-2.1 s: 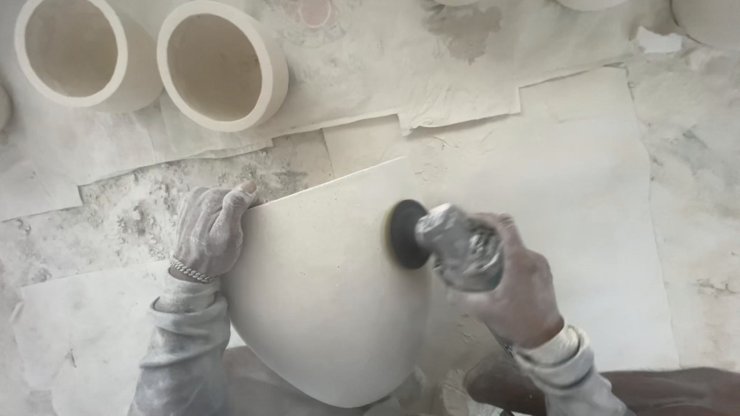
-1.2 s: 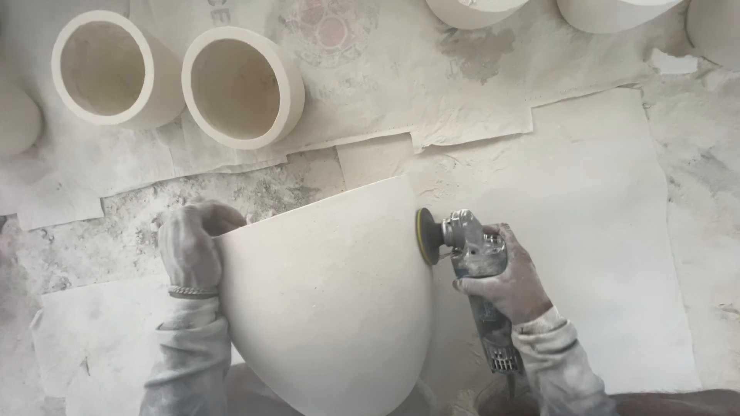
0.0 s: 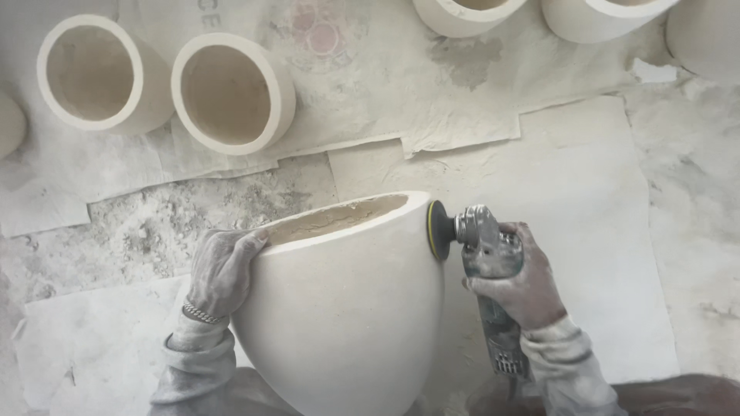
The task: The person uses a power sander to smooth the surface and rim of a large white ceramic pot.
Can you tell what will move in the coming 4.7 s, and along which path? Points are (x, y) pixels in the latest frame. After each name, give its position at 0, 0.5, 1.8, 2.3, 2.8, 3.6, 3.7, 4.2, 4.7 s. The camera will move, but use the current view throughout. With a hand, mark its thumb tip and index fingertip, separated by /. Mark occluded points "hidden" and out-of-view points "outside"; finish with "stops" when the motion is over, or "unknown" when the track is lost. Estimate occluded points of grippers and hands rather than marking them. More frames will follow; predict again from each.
large white ceramic pot: (341, 303) (333, 302) (332, 298) (334, 299) (330, 305) (377, 359) (393, 371) (444, 375) (498, 395)
power sander with yellow-edged disc: (493, 268) (476, 276) (481, 253) (424, 276) (506, 275) outside outside outside outside
left hand: (256, 227)/(244, 268) (255, 221)/(236, 249) (246, 225)/(243, 251) (254, 227)/(253, 254) (235, 220)/(228, 244) (394, 219)/(356, 248) (456, 251)/(395, 269) (579, 364)/(530, 299) (616, 385)/(532, 328)
right hand: (465, 283)/(492, 230) (451, 306)/(488, 247) (457, 281)/(480, 218) (428, 308)/(457, 234) (485, 275)/(504, 245) (616, 415)/(640, 404) outside/(652, 415) outside outside

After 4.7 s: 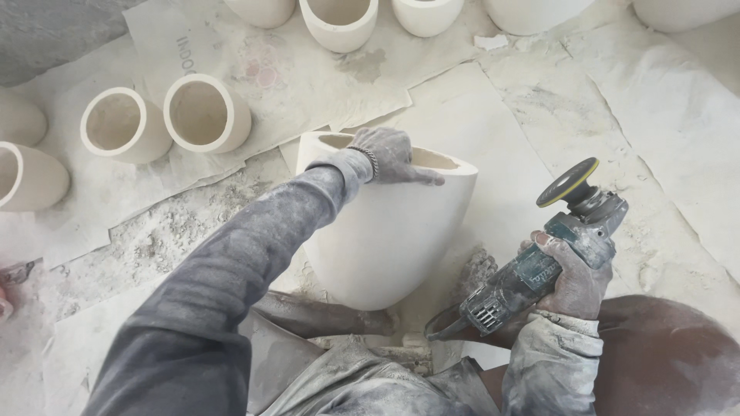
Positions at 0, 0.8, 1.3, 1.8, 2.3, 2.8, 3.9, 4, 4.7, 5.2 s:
large white ceramic pot: (382, 224) (323, 201) (320, 176) (291, 191) (294, 177) (289, 170) (286, 171) (286, 172) (284, 178) (282, 178)
power sander with yellow-edged disc: (549, 257) (497, 233) (497, 227) (451, 233) (432, 239) (457, 248) (421, 246) (425, 243) (398, 263) (406, 257)
left hand: (443, 180)/(394, 172) (356, 131)/(320, 143) (310, 87)/(274, 119) (224, 134)/(220, 162) (234, 111)/(212, 149) (247, 98)/(217, 134) (244, 104)/(211, 134) (242, 106)/(207, 136) (235, 112)/(199, 142) (231, 117)/(197, 145)
right hand: (539, 233)/(592, 218) (479, 219)/(511, 208) (473, 224)/(516, 204) (425, 239)/(460, 206) (412, 255)/(436, 218) (438, 249)/(471, 223) (401, 263)/(428, 226) (406, 258)/(431, 224) (378, 280)/(410, 246) (387, 272)/(413, 239)

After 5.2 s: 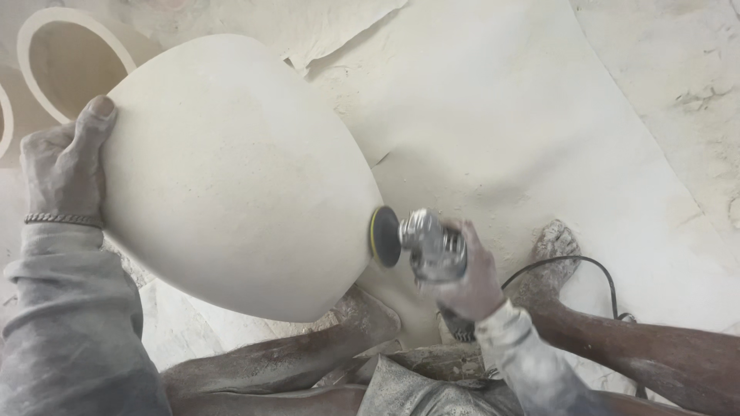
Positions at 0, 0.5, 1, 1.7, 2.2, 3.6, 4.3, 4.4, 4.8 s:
large white ceramic pot: (235, 179) (269, 194) (373, 271) (521, 246) (442, 166) (431, 133) (430, 125) (427, 126) (425, 127)
power sander with yellow-edged disc: (434, 252) (520, 238) outside outside (719, 375) (602, 289) (522, 326) (548, 308) (522, 334)
left hand: (110, 101)/(68, 169) (171, 113)/(128, 175) (434, 211)/(355, 204) (603, 182)/(508, 171) (432, 48)/(375, 90) outside/(313, 46) outside/(316, 26) outside/(309, 22) outside/(298, 32)
right hand: (413, 277)/(439, 223) (485, 252)/(535, 208) (695, 309)/outside outside (684, 354)/outside (559, 299)/(630, 270) (503, 334)/(553, 303) (521, 315)/(564, 288) (523, 337)/(559, 310)

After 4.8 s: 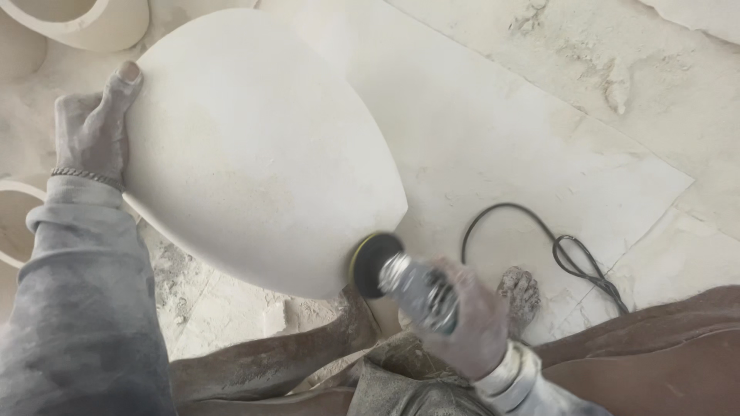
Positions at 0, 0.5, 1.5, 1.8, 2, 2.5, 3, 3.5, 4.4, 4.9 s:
large white ceramic pot: (260, 154) (256, 162) (241, 164) (245, 162) (252, 162) (254, 158) (251, 162) (257, 161) (260, 167) (252, 182)
power sander with yellow-edged disc: (416, 290) (451, 247) (447, 250) (414, 299) (419, 295) (382, 322) (444, 252) (456, 239) (405, 301) (444, 239)
left hand: (136, 68)/(96, 134) (122, 87)/(94, 152) (108, 103)/(79, 168) (107, 96)/(81, 162) (119, 94)/(92, 161) (127, 92)/(103, 161) (121, 103)/(97, 166) (132, 93)/(104, 160) (132, 113)/(107, 173) (120, 127)/(99, 182)
right hand: (418, 293)/(440, 256) (427, 276)/(454, 229) (423, 270)/(455, 228) (400, 303)/(428, 264) (396, 306)/(430, 267) (395, 325)/(408, 278) (420, 272)/(444, 226) (433, 260)/(458, 218) (383, 305)/(410, 267) (422, 266)/(450, 216)

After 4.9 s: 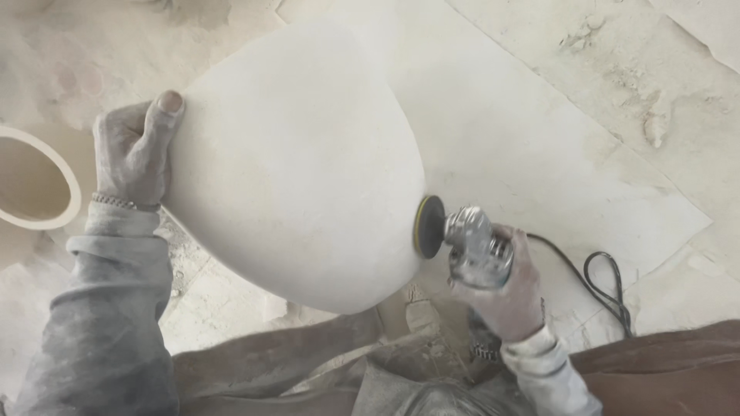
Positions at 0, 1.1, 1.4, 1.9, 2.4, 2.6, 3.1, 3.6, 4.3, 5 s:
large white ceramic pot: (295, 168) (311, 165) (312, 167) (309, 178) (313, 172) (307, 183) (302, 183) (311, 179) (317, 175) (323, 164)
power sander with yellow-edged disc: (476, 251) (468, 260) (457, 275) (484, 245) (468, 264) (478, 245) (472, 256) (391, 330) (418, 311) (481, 252)
left hand: (170, 90)/(135, 147) (196, 94)/(155, 147) (192, 104)/(154, 156) (192, 109)/(154, 159) (198, 113)/(160, 164) (182, 128)/(153, 176) (161, 138)/(170, 133) (218, 106)/(175, 164) (228, 101)/(183, 157) (228, 98)/(186, 154)
right hand: (450, 274)/(484, 229) (443, 276)/(474, 245) (433, 292)/(462, 258) (457, 267)/(493, 226) (438, 286)/(478, 247) (452, 276)/(488, 229) (446, 278)/(482, 238) (385, 331)/(422, 289) (410, 309)/(445, 271) (459, 271)/(487, 234)

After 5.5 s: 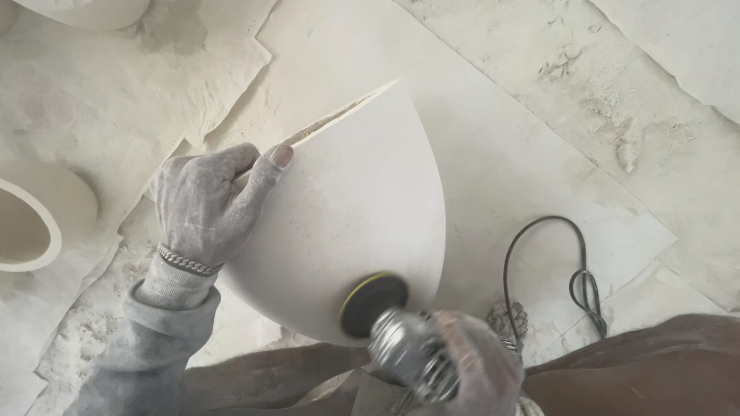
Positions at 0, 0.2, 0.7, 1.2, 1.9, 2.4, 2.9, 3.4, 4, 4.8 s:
large white ceramic pot: (333, 217) (327, 224) (332, 223) (332, 227) (340, 227) (345, 233) (346, 230) (343, 233) (338, 227) (354, 231)
power sander with yellow-edged disc: (410, 350) (490, 270) (461, 315) (414, 356) (430, 344) (453, 336) (511, 265) (491, 255) (483, 256) (501, 271)
left hand: (280, 152)/(224, 203) (274, 150)/(216, 201) (309, 127)/(255, 181) (320, 137)/(287, 185) (342, 147)/(296, 193) (345, 161)/(290, 209) (337, 172)/(283, 219) (277, 190)/(240, 224) (270, 200)/(222, 236) (326, 195)/(275, 237)
right hand: (441, 319)/(469, 284) (464, 296)/(507, 252) (455, 313)/(496, 272) (417, 349)/(458, 303) (451, 326)/(475, 292) (456, 331)/(480, 293) (479, 295)/(526, 249) (466, 278)/(520, 227) (460, 281)/(491, 240) (475, 296)/(521, 251)

